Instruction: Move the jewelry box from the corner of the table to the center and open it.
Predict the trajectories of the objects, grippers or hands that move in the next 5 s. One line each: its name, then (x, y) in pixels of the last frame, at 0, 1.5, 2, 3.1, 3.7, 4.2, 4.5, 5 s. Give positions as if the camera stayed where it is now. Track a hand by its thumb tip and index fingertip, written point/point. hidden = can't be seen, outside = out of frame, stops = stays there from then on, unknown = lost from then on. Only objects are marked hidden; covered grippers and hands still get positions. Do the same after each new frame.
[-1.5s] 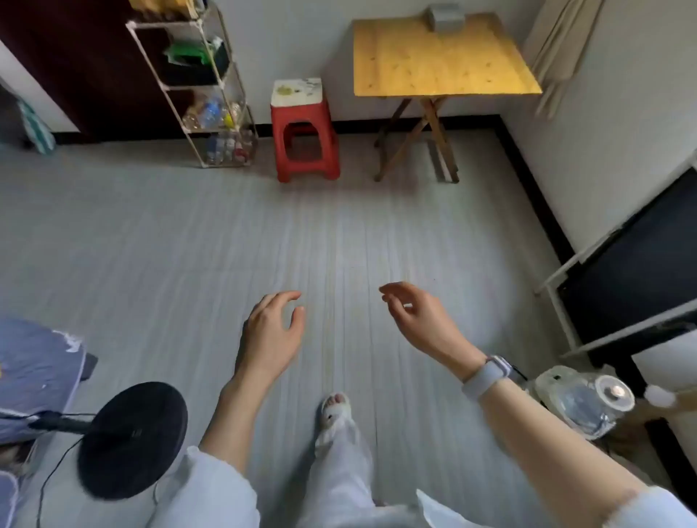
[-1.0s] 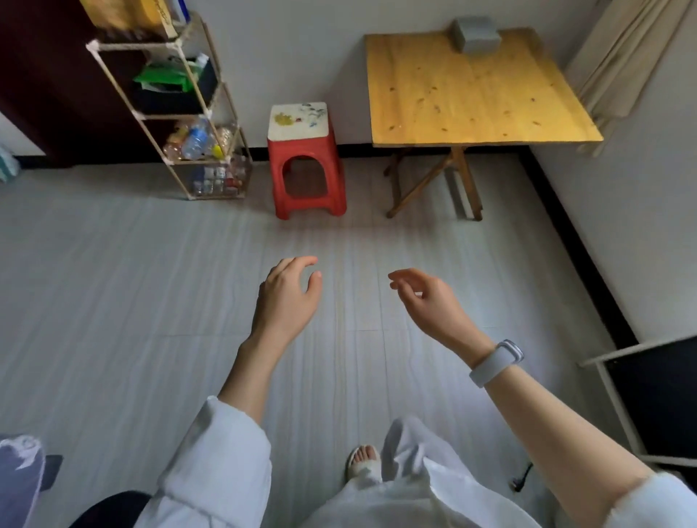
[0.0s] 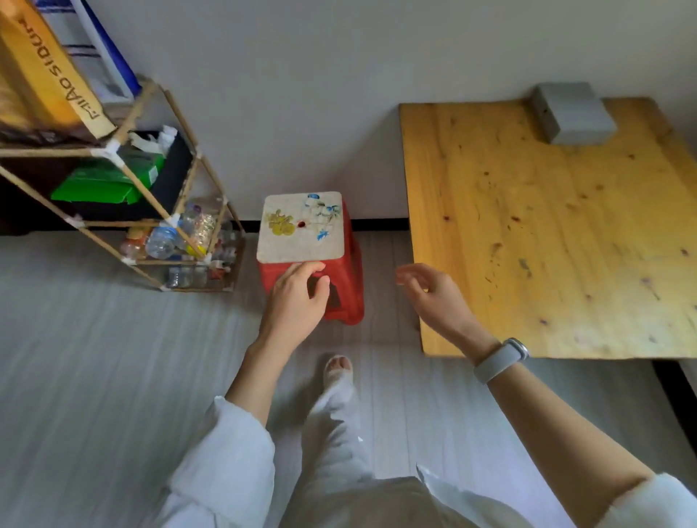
gray jewelry box: (573, 112) (573, 112) (570, 110) (491, 144) (483, 147) (479, 141) (479, 138) (492, 123)
left hand: (323, 276)/(323, 264) (512, 80)/(519, 80) (547, 103)/(542, 81) (468, 130)/(467, 116) (451, 134)/(461, 119) (450, 133)/(459, 114) (454, 126)/(463, 106) (515, 80)/(531, 57)
right hand: (404, 275)/(392, 271) (539, 113)/(538, 117) (565, 115)/(578, 122) (485, 161)/(495, 161) (451, 157)/(468, 142) (466, 148)/(482, 147) (473, 157)/(490, 151) (539, 120)/(563, 109)

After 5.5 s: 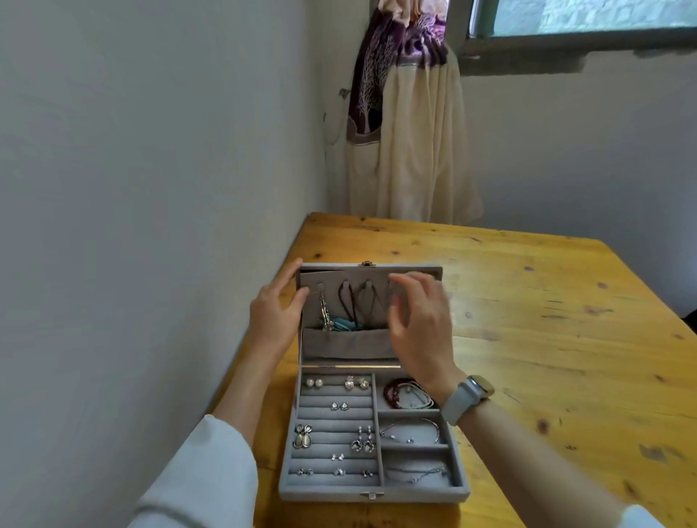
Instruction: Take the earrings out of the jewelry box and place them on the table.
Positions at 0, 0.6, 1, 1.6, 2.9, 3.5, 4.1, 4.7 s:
pair of blue feather earrings: (335, 318) hidden hidden (492, 421) (538, 506) (536, 452) (539, 462) (554, 461)
left hand: (308, 287)/(302, 255) (303, 286)/(299, 256) (302, 289)/(298, 256) (396, 404)/(400, 378) (514, 445)/(518, 451) (503, 386)/(508, 376) (518, 444)/(529, 420) (340, 316)/(345, 278)
right hand: (392, 299)/(391, 276) (332, 287)/(336, 287) (319, 279)/(325, 283) (488, 397)/(487, 406) (555, 462)/(545, 466) (554, 402)/(537, 381) (564, 461)/(546, 431) (410, 333)/(401, 319)

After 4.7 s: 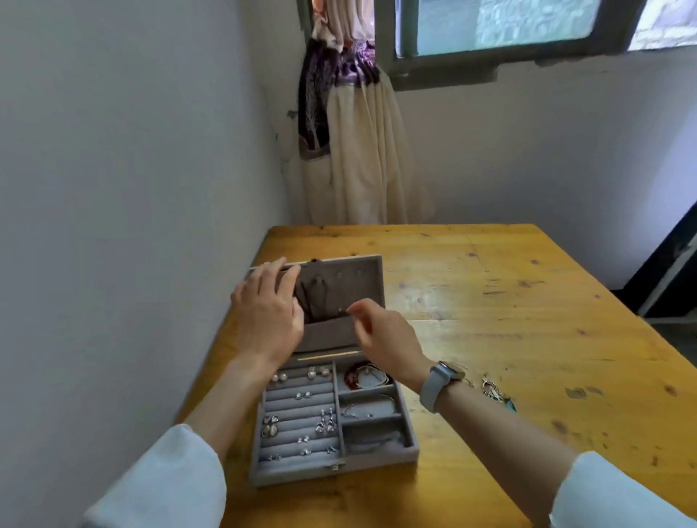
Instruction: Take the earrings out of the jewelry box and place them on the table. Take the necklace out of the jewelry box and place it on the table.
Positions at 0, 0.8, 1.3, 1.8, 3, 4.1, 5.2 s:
dark red beaded necklace: (304, 299) (299, 276) (286, 226) (505, 335) (554, 439) (537, 402) (537, 402)
left hand: (292, 308)/(294, 274) (267, 313)/(265, 271) (281, 268)/(281, 227) (474, 390)/(478, 387) (552, 480)/(547, 455) (466, 397)/(467, 385) (282, 314)/(277, 269)
right hand: (355, 315)/(348, 305) (297, 261)/(303, 263) (304, 150)/(302, 150) (564, 267)/(560, 265) (563, 390)/(535, 357) (493, 344)/(473, 332) (324, 267)/(329, 268)

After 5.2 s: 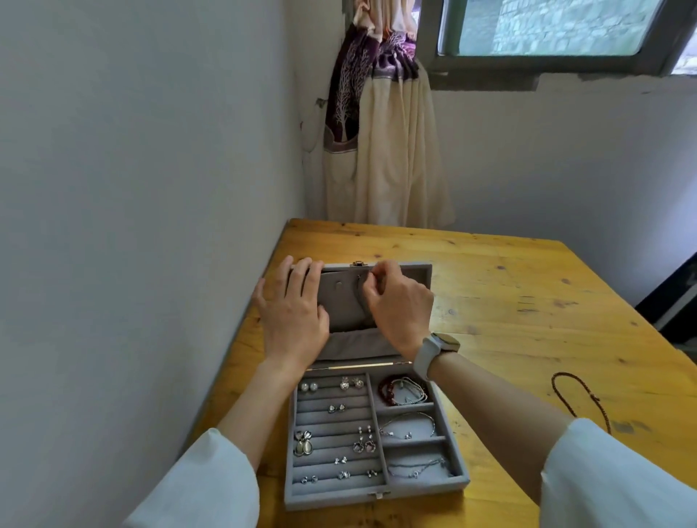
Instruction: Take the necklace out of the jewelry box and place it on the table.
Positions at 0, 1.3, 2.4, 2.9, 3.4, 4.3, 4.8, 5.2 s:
cord necklace with round white pendant: (366, 291) outside (662, 471) (647, 460) (650, 447) stops
thin silver chain necklace: hidden hidden hidden hidden hidden (390, 294) (392, 281) (422, 269)
left hand: (317, 317)/(317, 268) (659, 508)/(675, 508) outside outside (524, 405)/(517, 389) (345, 301)/(339, 264) (342, 314)/(339, 267) (373, 288)/(374, 252)
right hand: (371, 271)/(375, 272) outside (649, 420)/(639, 388) (641, 406)/(624, 383) (557, 374)/(537, 356) (388, 285)/(394, 286) (393, 241)/(396, 243) (424, 195)/(427, 199)

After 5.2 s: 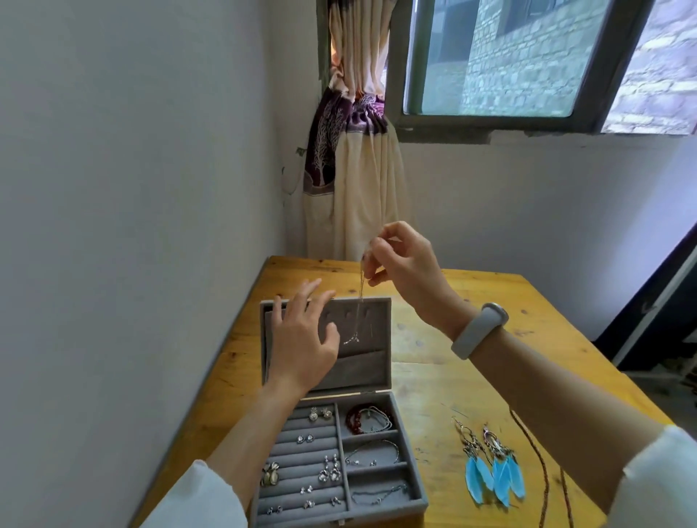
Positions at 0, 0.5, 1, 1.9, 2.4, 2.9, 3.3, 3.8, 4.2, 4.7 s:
thin silver chain necklace: (358, 305) (503, 394) (596, 446) (666, 472) (648, 490) (654, 500) (655, 488) stops
thin silver chain necklace with pendant: hidden hidden hidden hidden hidden hidden hidden hidden (375, 330) (373, 308)
left hand: (336, 321)/(338, 288) (476, 436)/(483, 431) (529, 428)/(546, 431) (665, 526)/(668, 516) outside outside (571, 470)/(566, 450) (337, 330)/(340, 299) (325, 340)/(326, 297) (325, 343)/(326, 297)
right hand: (374, 240)/(375, 245) (530, 332)/(528, 327) (637, 454)/(615, 436) (662, 426)/(656, 426) (646, 426)/(637, 422) (648, 458)/(627, 425) (608, 416)/(589, 403) (397, 333)/(392, 324) (374, 326)/(377, 328) (380, 260)/(383, 262)

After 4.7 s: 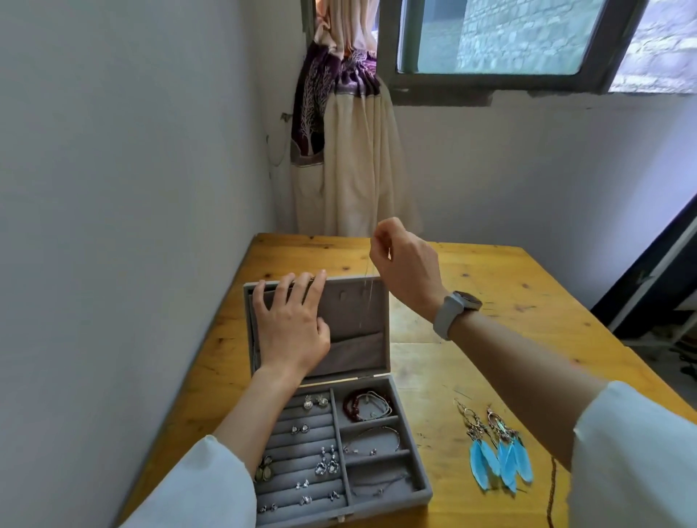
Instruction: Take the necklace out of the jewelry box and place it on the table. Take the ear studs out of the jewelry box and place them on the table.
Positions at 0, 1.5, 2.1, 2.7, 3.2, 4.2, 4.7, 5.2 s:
thin silver chain necklace with pendant: (370, 288) outside outside outside outside stops
pearl ear stud: hidden hidden hidden hidden hidden (265, 414) (278, 444) outside
pearl ear stud: hidden hidden hidden hidden hidden (273, 414) (315, 423) outside
left hand: (318, 326)/(318, 277) outside outside outside (653, 495)/(644, 473) (262, 420)/(261, 405) (285, 438)/(283, 428) outside
right hand: (376, 234)/(380, 236) outside (685, 399)/(670, 396) (669, 425)/(661, 396) (652, 401)/(630, 384) (282, 402)/(277, 389) (322, 417)/(318, 411) outside

